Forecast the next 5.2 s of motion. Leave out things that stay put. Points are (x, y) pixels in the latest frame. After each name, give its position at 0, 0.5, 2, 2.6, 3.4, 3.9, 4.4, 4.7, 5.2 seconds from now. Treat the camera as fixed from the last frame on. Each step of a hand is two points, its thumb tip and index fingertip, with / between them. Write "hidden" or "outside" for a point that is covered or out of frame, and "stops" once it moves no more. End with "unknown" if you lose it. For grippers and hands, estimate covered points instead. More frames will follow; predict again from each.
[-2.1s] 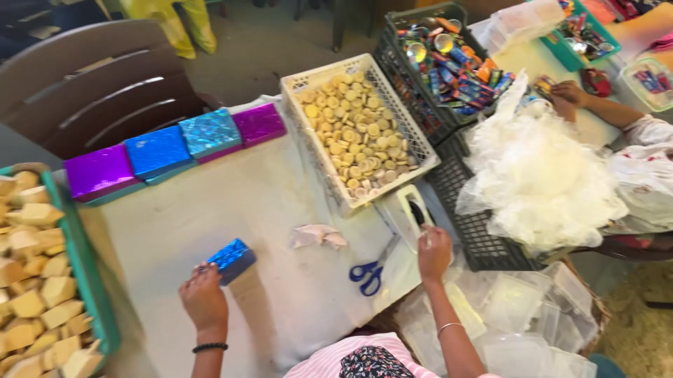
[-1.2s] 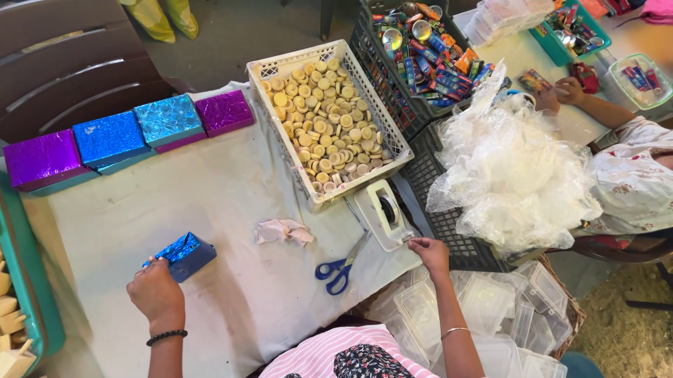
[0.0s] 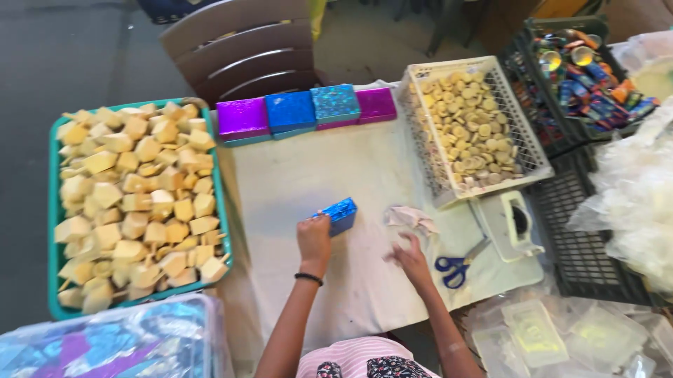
blue foil-wrapped box: (336, 216) (338, 220) (337, 206) (374, 95) (380, 96) (381, 99) (365, 101) stops
left hand: (325, 218)/(326, 225) (328, 226)/(331, 225) (313, 261)/(309, 246) (311, 261)/(299, 251) (316, 262)/(305, 251) (313, 260)/(299, 250) (308, 261)/(295, 250) (298, 255)/(286, 244) (244, 210)/(234, 198)
right hand: (395, 247)/(399, 236) (339, 204)/(357, 182) (352, 209)/(348, 189) (377, 114)/(378, 93) (370, 124)/(372, 103) (381, 113)/(395, 98) (388, 245)/(396, 225) (379, 241)/(384, 221) (377, 243)/(383, 222)

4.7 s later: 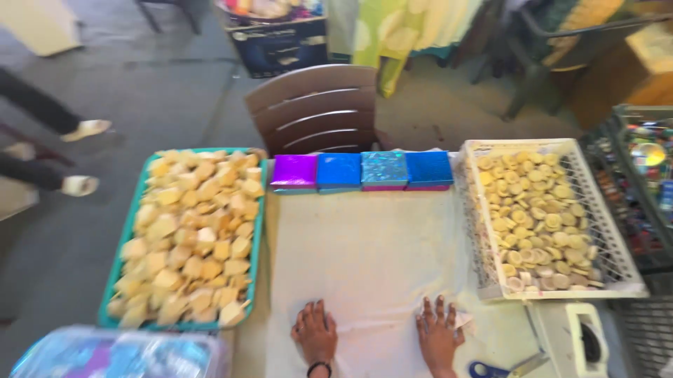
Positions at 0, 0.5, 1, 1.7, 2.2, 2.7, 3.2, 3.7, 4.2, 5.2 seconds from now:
wooden dreidel: hidden hidden hidden hidden hidden (249, 175) (299, 264) (296, 265) (305, 262) (305, 262)
pale pink cloth: (461, 318) (461, 318) (445, 290) (443, 295) (440, 312) (444, 318) (431, 299) (483, 332) (510, 335) (510, 335)
left hand: (328, 312)/(318, 298) (285, 257)/(278, 244) (203, 202)/(182, 188) (206, 202)/(198, 192) (190, 178)/(177, 155) (255, 192)/(265, 187) (303, 264)/(296, 254) (309, 283)/(311, 273) (349, 323)/(334, 308) (362, 290)/(355, 283)
right hand: (417, 315)/(426, 294) (416, 317)/(425, 295) (421, 297)/(428, 275) (419, 301)/(427, 277) (418, 315)/(425, 294) (423, 321)/(430, 300) (409, 304)/(414, 284) (473, 334)/(468, 314) (532, 249)/(528, 239) (487, 237)/(484, 212)

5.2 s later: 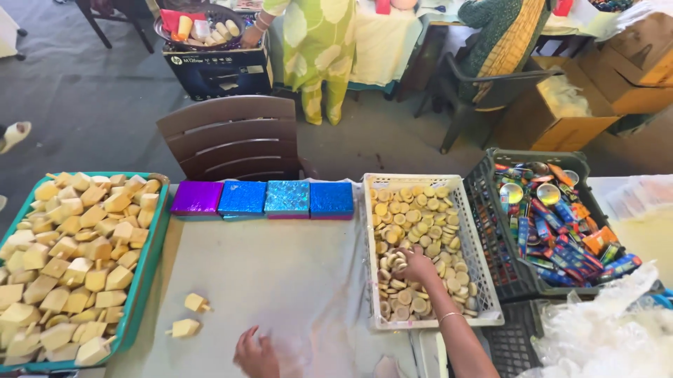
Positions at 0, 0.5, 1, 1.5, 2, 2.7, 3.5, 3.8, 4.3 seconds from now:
handful of wooden discs: (403, 262) (432, 266) (296, 322) (279, 315) stops
left hand: (262, 334)/(255, 326) (269, 334)/(275, 327) (276, 329)/(281, 324) (252, 339)/(243, 331) (243, 292)/(222, 280) (269, 292)/(266, 277) (272, 305)/(265, 294) (276, 290)/(272, 285) (300, 312)/(293, 299)
right hand: (395, 277)/(397, 249) (420, 267)/(430, 255) (294, 327)/(301, 311) (327, 322)/(326, 310) (315, 286)/(321, 272) (300, 294)/(302, 286) (314, 296)/(317, 279) (329, 309)/(336, 306) (325, 296)/(320, 289)

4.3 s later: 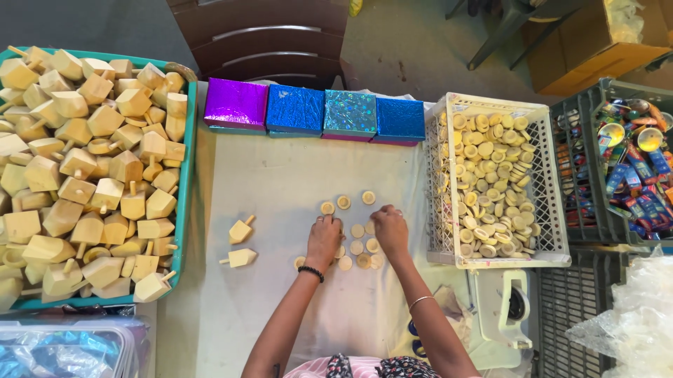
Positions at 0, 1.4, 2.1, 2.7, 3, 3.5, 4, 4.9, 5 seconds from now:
left hand: (344, 236)/(337, 224) (345, 272)/(338, 254) (339, 279)/(336, 278) (297, 286)/(289, 270) (295, 288)/(303, 271) (297, 290)/(297, 269) (300, 289)/(297, 270) (285, 279)/(270, 271) (285, 279)/(271, 270)
right hand: (373, 223)/(369, 216) (353, 237)/(356, 222) (359, 265)/(360, 258) (397, 260)/(391, 259) (402, 259)/(393, 262) (353, 237)/(349, 222) (408, 234)/(408, 227) (436, 261)/(421, 252) (442, 259)/(425, 249)

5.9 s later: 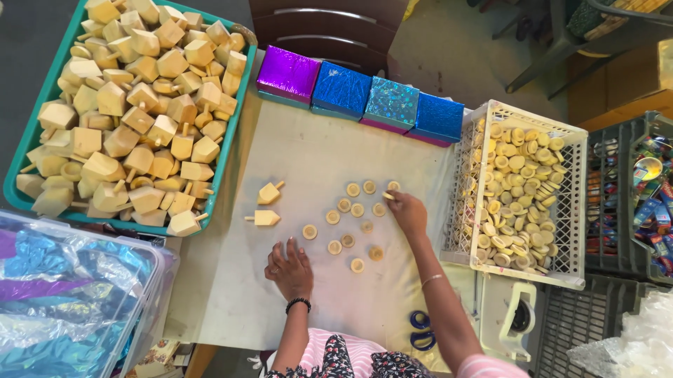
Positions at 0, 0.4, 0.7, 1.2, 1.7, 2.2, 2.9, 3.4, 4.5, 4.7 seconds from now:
small bunch of wooden discs: (390, 195) (376, 213) (378, 214) (373, 209) (326, 172) (290, 170) stops
right hand: (388, 200)/(389, 192) (373, 221)/(374, 209) (382, 222)/(376, 209) (372, 217)/(370, 205) (327, 185)/(327, 165) (331, 216)/(326, 199) (375, 261)/(376, 246) (447, 240)/(440, 232) (307, 242)/(297, 231) (330, 233)/(322, 218)

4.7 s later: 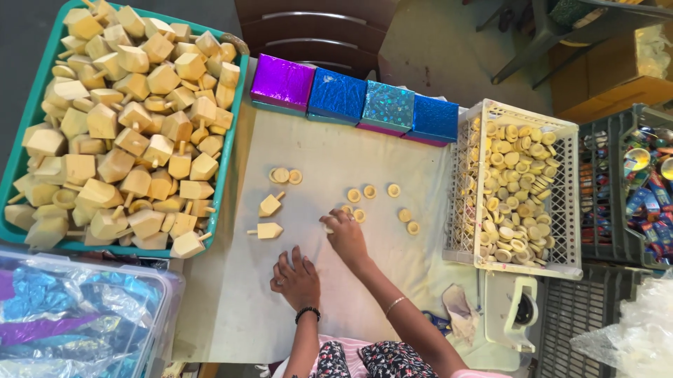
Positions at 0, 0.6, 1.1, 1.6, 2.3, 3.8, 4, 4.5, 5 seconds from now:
pale pink cloth: (460, 312) (460, 312) (460, 312) (460, 312) (460, 312) (460, 312) (460, 312) (451, 311) (430, 293)
handful of wooden discs: (369, 205) (369, 205) (369, 205) (369, 205) hidden (478, 289) (619, 266) hidden hidden
left hand: (304, 258)/(295, 248) (317, 245)/(308, 233) (352, 223)/(358, 211) (360, 221)/(367, 211) (367, 197)/(371, 190) (408, 234)/(410, 232) (470, 194)/(483, 188) (287, 261)/(291, 258) (249, 237)/(239, 215)
right hand: (329, 236)/(320, 221) (487, 225)/(509, 213) (408, 218)/(411, 205) (412, 233)/(418, 228) (393, 233)/(395, 217) (430, 248)/(425, 244) (517, 231)/(506, 216) (454, 302)/(456, 290) (432, 290)/(439, 279)

